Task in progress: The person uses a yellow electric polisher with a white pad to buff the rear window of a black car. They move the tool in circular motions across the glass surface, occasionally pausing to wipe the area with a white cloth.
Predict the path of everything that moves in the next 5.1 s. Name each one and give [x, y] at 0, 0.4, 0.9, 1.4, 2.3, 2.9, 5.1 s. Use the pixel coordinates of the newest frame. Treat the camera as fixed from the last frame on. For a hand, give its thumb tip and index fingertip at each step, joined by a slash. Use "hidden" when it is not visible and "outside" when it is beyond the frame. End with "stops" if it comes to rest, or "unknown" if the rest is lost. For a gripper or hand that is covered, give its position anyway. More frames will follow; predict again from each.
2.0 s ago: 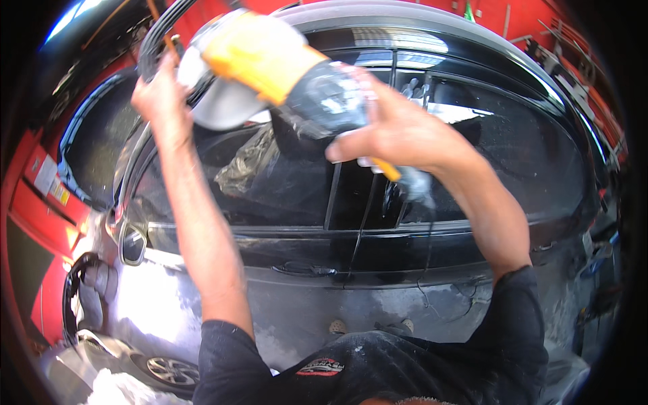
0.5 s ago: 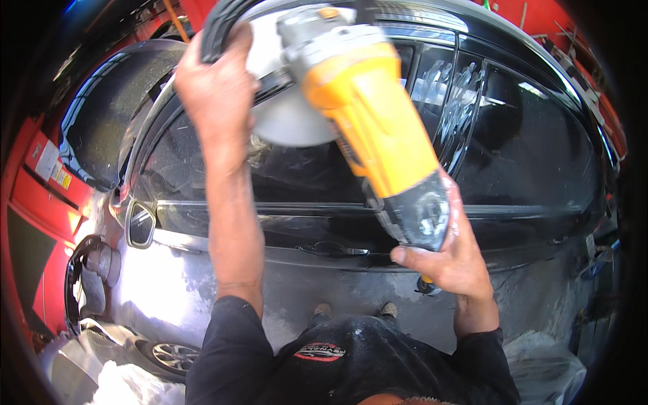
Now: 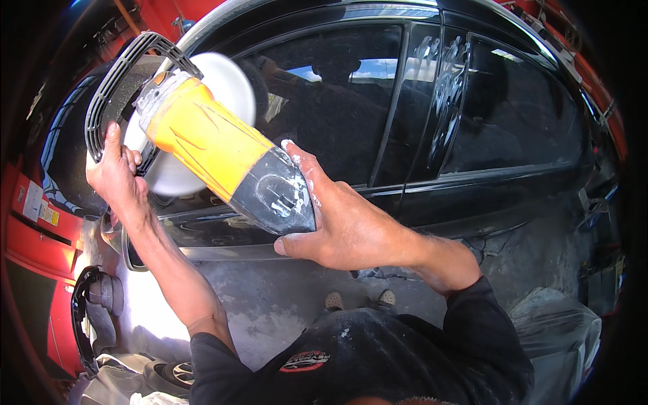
yellow electric polisher with white pad: [197, 132] [327, 77] [470, 77] [465, 176] [498, 145] [502, 144] [460, 167]
left hand: [116, 121]/[115, 128] [206, 12]/[197, 28] outside [462, 113]/[453, 110] [498, 85]/[488, 81] [496, 79]/[486, 75] [450, 122]/[454, 118]
right hand: [287, 246]/[299, 149] [387, 240]/[408, 143] [468, 216]/[489, 150] [434, 273]/[457, 230] [465, 259]/[486, 220] [473, 259]/[493, 218] [438, 269]/[460, 225]

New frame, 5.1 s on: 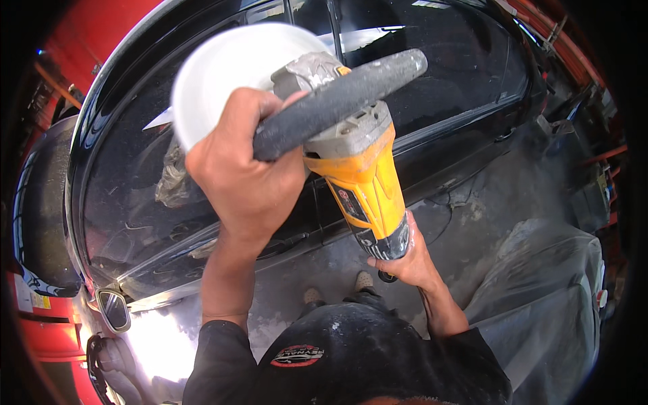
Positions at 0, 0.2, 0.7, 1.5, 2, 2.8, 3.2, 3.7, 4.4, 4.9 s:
yellow electric polisher with white pad: [346, 157] [345, 199] [351, 134] [370, 190] [341, 138] [316, 215] [296, 203] [302, 220] [313, 216] [276, 204]
left hand: [287, 122]/[280, 120] [315, 183]/[301, 191] [295, 95]/[283, 98] [347, 164]/[336, 168] [293, 81]/[284, 86] [300, 187]/[308, 186] [329, 194]/[313, 198] [336, 242]/[327, 245] [341, 246]/[340, 251] [309, 223]/[295, 232]
right hand: [369, 267]/[384, 211] [367, 290]/[379, 244] [372, 259]/[391, 202] [380, 287]/[395, 243] [349, 251]/[368, 201] [291, 293]/[315, 258] [250, 279]/[274, 246] [230, 287]/[253, 254] [228, 275]/[248, 249] [218, 268]/[244, 237]

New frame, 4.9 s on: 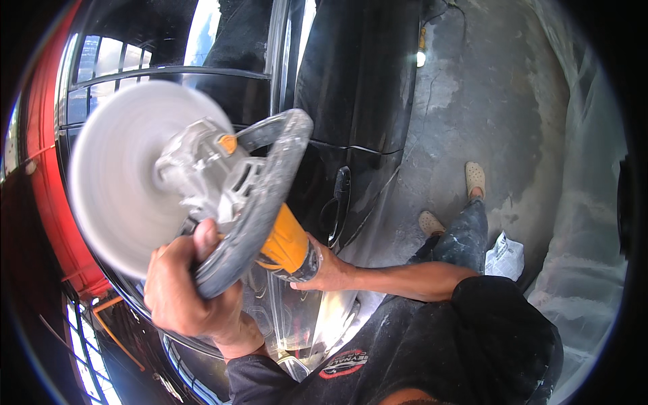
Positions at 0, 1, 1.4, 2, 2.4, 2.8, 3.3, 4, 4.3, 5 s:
yellow electric polisher with white pad: [238, 202] [204, 172] [328, 132] [285, 96] [343, 101] [177, 81] [346, 100] [179, 125] [92, 123] [343, 164]
left hand: [202, 215]/[195, 240] [126, 202]/[117, 201] [269, 159]/[253, 173] [206, 142]/[187, 137] [286, 126]/[273, 141] [86, 127]/[77, 140] [289, 137]/[271, 144] [101, 192]/[96, 213] [43, 188]/[43, 210] [301, 205]/[286, 227]
right hand: [292, 285]/[289, 238] [303, 255]/[296, 193] [418, 229]/[415, 176] [426, 182]/[411, 117] [464, 210]/[456, 149] [393, 172]/[371, 84] [468, 202]/[463, 146] [420, 197]/[394, 98] [342, 151]/[295, 48] [456, 227]/[447, 179]

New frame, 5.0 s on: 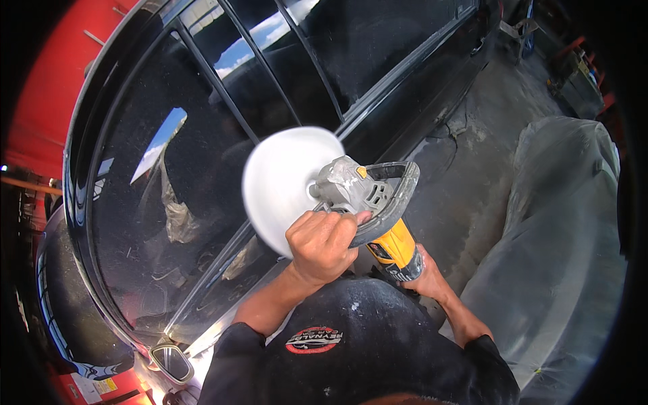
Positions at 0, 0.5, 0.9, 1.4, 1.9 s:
yellow electric polisher with white pad: [364, 208] [305, 91] [357, 193] [295, 50] [346, 149]
left hand: [362, 219]/[350, 227] [267, 27]/[244, 35] [355, 199]/[345, 205] [231, 4]/[218, 13] [332, 148]/[322, 161]
right hand: [397, 282]/[404, 250] [349, 217]/[355, 169] [378, 267]/[385, 234] [350, 196]/[361, 151] [376, 246]/[386, 212]

